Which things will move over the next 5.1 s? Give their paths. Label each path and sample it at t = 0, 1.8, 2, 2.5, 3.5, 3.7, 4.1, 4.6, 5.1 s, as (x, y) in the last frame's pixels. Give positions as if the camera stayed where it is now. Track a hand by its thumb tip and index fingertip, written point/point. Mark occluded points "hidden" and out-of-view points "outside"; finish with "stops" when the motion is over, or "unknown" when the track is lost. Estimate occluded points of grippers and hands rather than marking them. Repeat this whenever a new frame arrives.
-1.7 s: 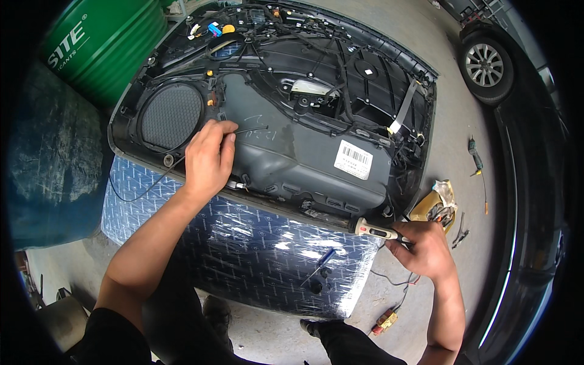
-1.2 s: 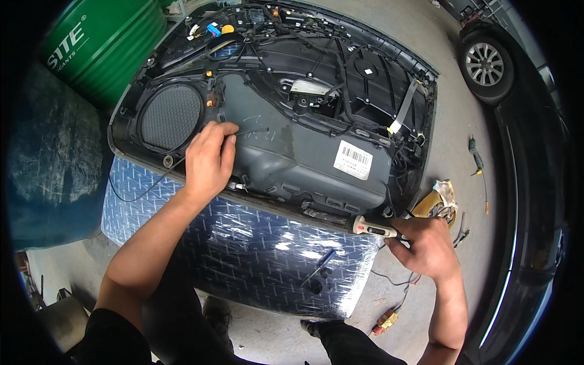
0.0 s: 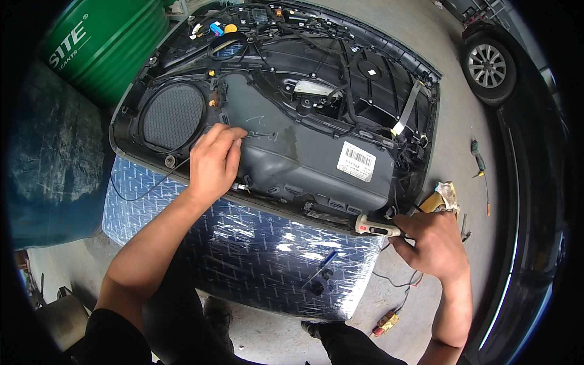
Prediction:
soldering iron with cream and black handle: (372, 227) (369, 223) (369, 223) (368, 220) (387, 222) (383, 223) stops
right hand: (395, 239)/(398, 224) (395, 233)/(398, 219) (397, 234)/(399, 218) (398, 232)/(398, 215) (408, 234)/(409, 217) (405, 234)/(406, 218) stops

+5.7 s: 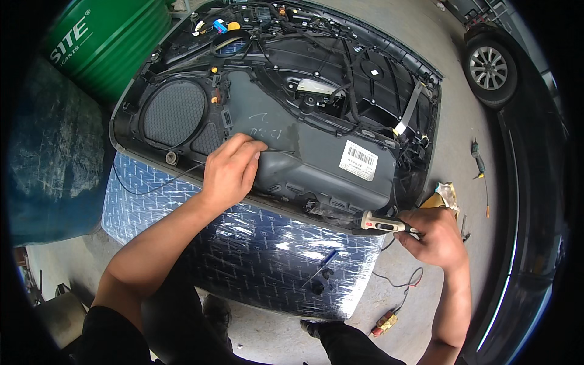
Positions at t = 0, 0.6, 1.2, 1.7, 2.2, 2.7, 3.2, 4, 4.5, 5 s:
soldering iron with cream and black handle: (378, 224) (375, 223) (369, 226) (367, 229) (391, 229) (391, 226) (433, 177) (437, 212) (399, 214) (391, 228)
long thin black plastic rod: (131, 192) (131, 192) (131, 192) (131, 192) (131, 193) (131, 193) (127, 186) (147, 215) stops
left hand: (254, 155)/(262, 147) (254, 155)/(262, 146) (253, 154)/(262, 146) (253, 154)/(262, 146) (253, 154)/(261, 146) (255, 157)/(263, 149) (231, 153)/(241, 147) (268, 232)/(273, 227) (301, 310)/(305, 305) (305, 299)/(305, 295)
right hand: (400, 234)/(401, 218) (399, 237)/(401, 223) (397, 242)/(398, 227) (394, 246)/(396, 229) (413, 244)/(414, 225) (415, 239)/(413, 222) (459, 247)/(462, 191) (461, 224)/(452, 216) (419, 239)/(420, 218) (426, 237)/(422, 229)

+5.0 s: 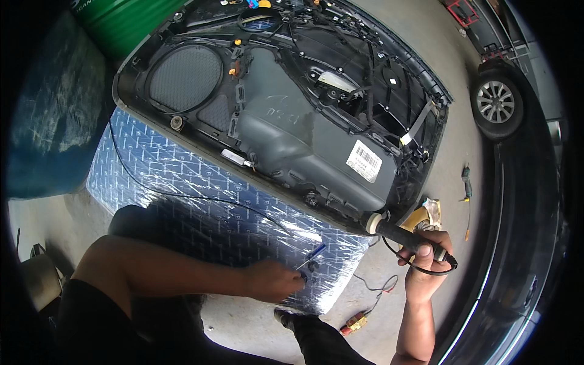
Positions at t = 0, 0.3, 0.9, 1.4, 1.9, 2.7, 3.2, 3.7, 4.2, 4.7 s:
soldering iron with cream and black handle: (389, 231) (379, 231) (374, 229) (374, 228) (379, 232) (366, 231) (366, 233) (362, 230) (360, 228) (373, 228)
right hand: (422, 245)/(416, 237) (409, 243)/(408, 237) (402, 240)/(403, 236) (409, 234)/(404, 233) (406, 245)/(402, 235) (381, 245)/(388, 237) (382, 247)/(389, 239) (374, 240)/(384, 232) (372, 235)/(382, 228) (399, 232)/(398, 231)

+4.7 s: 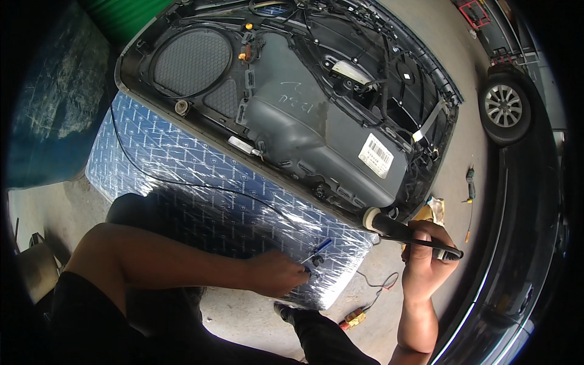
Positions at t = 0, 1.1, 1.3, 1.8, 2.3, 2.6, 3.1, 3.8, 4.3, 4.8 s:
soldering iron with cream and black handle: (385, 225) (427, 210) (436, 212) (391, 233) (388, 229) (385, 228) (386, 227) (385, 226) (379, 228) (374, 229)
right hand: (412, 231)/(409, 230) (449, 256)/(450, 228) (453, 260)/(442, 250) (402, 250)/(410, 233) (400, 246)/(405, 229) (396, 245)/(402, 227) (397, 243)/(403, 225) (399, 242)/(404, 224) (400, 251)/(404, 230) (391, 253)/(397, 231)

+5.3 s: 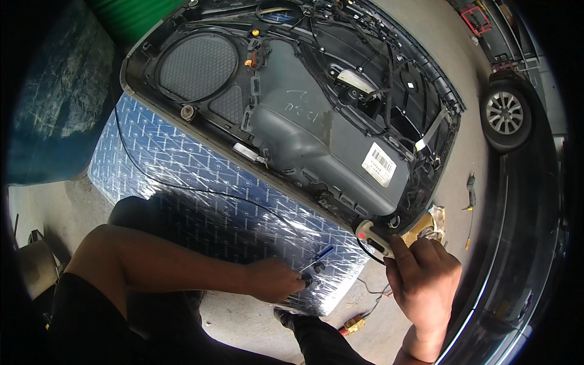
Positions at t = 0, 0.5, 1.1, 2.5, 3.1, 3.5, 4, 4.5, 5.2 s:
soldering iron with cream and black handle: (373, 237) (374, 236) (381, 238) (384, 236) (390, 234) (388, 237) (388, 235) (391, 232) (392, 232)
right hand: (392, 263)/(397, 239) (392, 263)/(398, 239) (400, 264)/(405, 243) (400, 252)/(406, 237) (404, 250)/(409, 235) (401, 252)/(407, 236) (402, 251)/(407, 235) (404, 248)/(410, 231) (405, 247)/(410, 232)

